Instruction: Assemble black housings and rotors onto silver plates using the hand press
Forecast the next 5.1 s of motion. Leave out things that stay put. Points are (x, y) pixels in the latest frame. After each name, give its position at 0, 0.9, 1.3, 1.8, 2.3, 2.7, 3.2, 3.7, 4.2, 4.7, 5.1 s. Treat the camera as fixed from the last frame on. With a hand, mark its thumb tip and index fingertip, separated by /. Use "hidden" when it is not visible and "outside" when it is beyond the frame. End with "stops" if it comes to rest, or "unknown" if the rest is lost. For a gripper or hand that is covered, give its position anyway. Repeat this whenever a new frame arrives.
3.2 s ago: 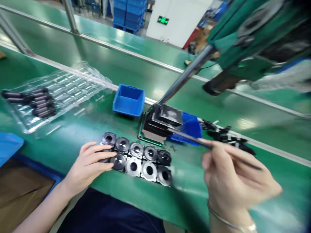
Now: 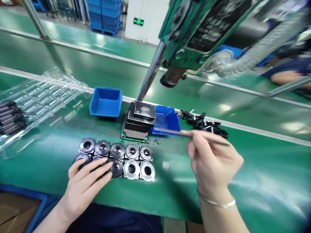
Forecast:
metal tweezers: (192, 135) (185, 123) (184, 153) (162, 169) (166, 165) (170, 185) (186, 122) (179, 121) (179, 121) (186, 124) (197, 166)
left hand: (103, 175)/(112, 174) (107, 174)/(110, 178) (122, 184)/(123, 180) (124, 180)/(131, 177) (120, 181)/(130, 178) (120, 181)/(131, 179) (127, 179)/(130, 176) (128, 180)/(130, 178) (127, 182)/(131, 179) (132, 180)/(132, 175) (138, 180)/(138, 175)
right hand: (191, 138)/(187, 135) (187, 122)/(183, 130) (188, 149)/(186, 150) (164, 167)/(161, 169) (165, 166)/(160, 166) (168, 187)/(159, 185) (184, 123)/(181, 121) (179, 120)/(176, 119) (179, 121)/(176, 120) (189, 123)/(188, 125) (198, 163)/(199, 165)

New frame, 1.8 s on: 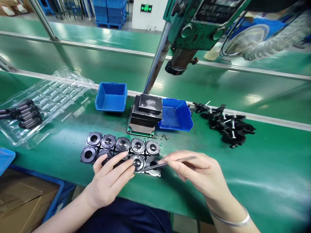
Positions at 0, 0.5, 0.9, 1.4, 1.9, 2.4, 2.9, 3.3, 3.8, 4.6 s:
metal tweezers: (166, 164) (171, 159) (174, 180) (196, 115) (189, 114) (188, 114) (197, 117) (206, 162) (188, 170) (209, 180)
left hand: (128, 173)/(135, 170) (124, 173)/(134, 171) (125, 173)/(135, 172) (131, 172)/(134, 169) (132, 173)/(134, 171) (132, 174)/(135, 172) (136, 173)/(136, 168) (142, 173)/(142, 168) (146, 174)/(151, 172) (148, 174)/(152, 174)
right hand: (169, 161)/(165, 164) (170, 161)/(164, 160) (172, 181)/(162, 179) (194, 115)/(191, 114) (188, 113)/(185, 112) (188, 114)/(185, 113) (201, 115)/(200, 118) (208, 158)/(209, 161) (189, 168)/(189, 172) (204, 179)/(198, 176)

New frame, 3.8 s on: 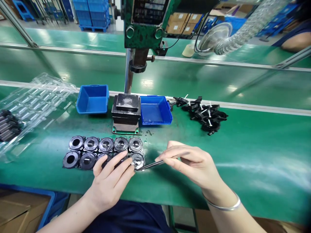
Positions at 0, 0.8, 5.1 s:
metal tweezers: (163, 162) (179, 167) (138, 153)
bunch of black cylindrical rotors: (8, 126) (8, 126) (55, 152)
left hand: (130, 172)/(134, 169) (132, 171)/(135, 170) (58, 170)/(44, 140)
right hand: (165, 159)/(162, 164) (176, 168)/(168, 166) unknown

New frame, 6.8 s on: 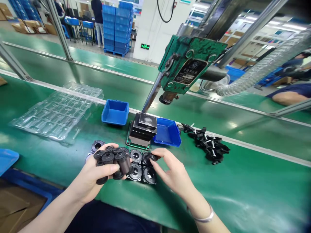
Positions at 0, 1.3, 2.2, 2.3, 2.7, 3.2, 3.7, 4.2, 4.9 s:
bunch of black cylindrical rotors: (113, 162) (115, 165) (106, 162) (105, 162) (110, 166) (103, 164) (100, 164) (113, 181) (98, 164)
black cylindrical rotor: hidden (156, 171) (148, 176) (148, 176) (148, 176) (148, 176) hidden hidden hidden
black cylindrical rotor: hidden (130, 164) (142, 155) (140, 155) (137, 156) (132, 157) (132, 157) hidden hidden
black cylindrical rotor: hidden hidden (115, 152) (114, 153) (123, 158) (141, 150) (137, 169) (135, 171) (133, 175)
black cylindrical rotor: hidden hidden hidden hidden hidden hidden hidden (126, 172) (130, 150)
left hand: (119, 165)/(117, 148) (123, 171)/(121, 150) (120, 168)/(112, 143) (117, 168)/(111, 144) (122, 176)/(119, 146) (118, 170)/(111, 148) (112, 170)/(109, 149) (119, 194)/(119, 172) (103, 170)/(99, 143)
right hand: (153, 162)/(152, 155) (159, 173)/(157, 167) (145, 158)/(143, 152) (143, 156)/(138, 150) (129, 170)/(122, 151) (146, 146)/(140, 143) (140, 171)/(135, 164) (125, 181)/(113, 169) (129, 152)/(129, 142)

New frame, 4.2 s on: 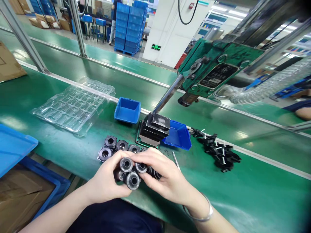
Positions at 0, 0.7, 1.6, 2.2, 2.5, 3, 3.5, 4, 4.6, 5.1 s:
bunch of black cylindrical rotors: (127, 173) (115, 155) (117, 162) (112, 155) (113, 158) (113, 155) (99, 149) (101, 149) (90, 146) (99, 156)
black cylindrical rotor: (141, 166) (142, 146) (137, 149) (132, 150) hidden hidden hidden hidden hidden hidden
black cylindrical rotor: hidden hidden (130, 160) (132, 164) (131, 165) (131, 166) stops
black cylindrical rotor: hidden hidden (123, 167) (120, 156) (124, 159) (124, 157) (127, 143) (123, 145) (119, 147) hidden
black cylindrical rotor: hidden hidden hidden hidden hidden hidden (105, 153) (111, 153) (117, 159) (114, 160)
black cylindrical rotor: hidden hidden hidden hidden hidden hidden hidden (100, 145) (93, 141) (106, 151)
left hand: (133, 185)/(134, 165) (120, 161)/(115, 136) (126, 171)/(116, 156) (120, 161)/(112, 147) (123, 165)/(117, 149) (123, 165)/(118, 147) (103, 150)/(102, 135) (107, 154)/(105, 137) (96, 148)/(93, 132) (109, 157)/(106, 147)
right hand: (141, 174)/(132, 161) (143, 147)/(142, 139) (129, 169)/(125, 153) (132, 175)/(128, 154) (124, 165)/(119, 154) (126, 150)/(126, 149) (127, 141)/(128, 139) (112, 163)/(110, 142) (121, 162)/(115, 155) (107, 151)/(103, 146)

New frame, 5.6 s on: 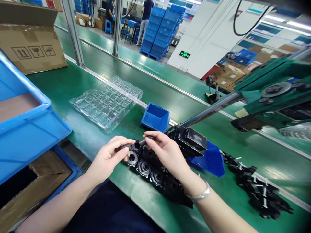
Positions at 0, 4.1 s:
clear plastic tray: (107, 104) (117, 22)
left hand: (129, 149)/(135, 143) (73, 68)/(82, 59)

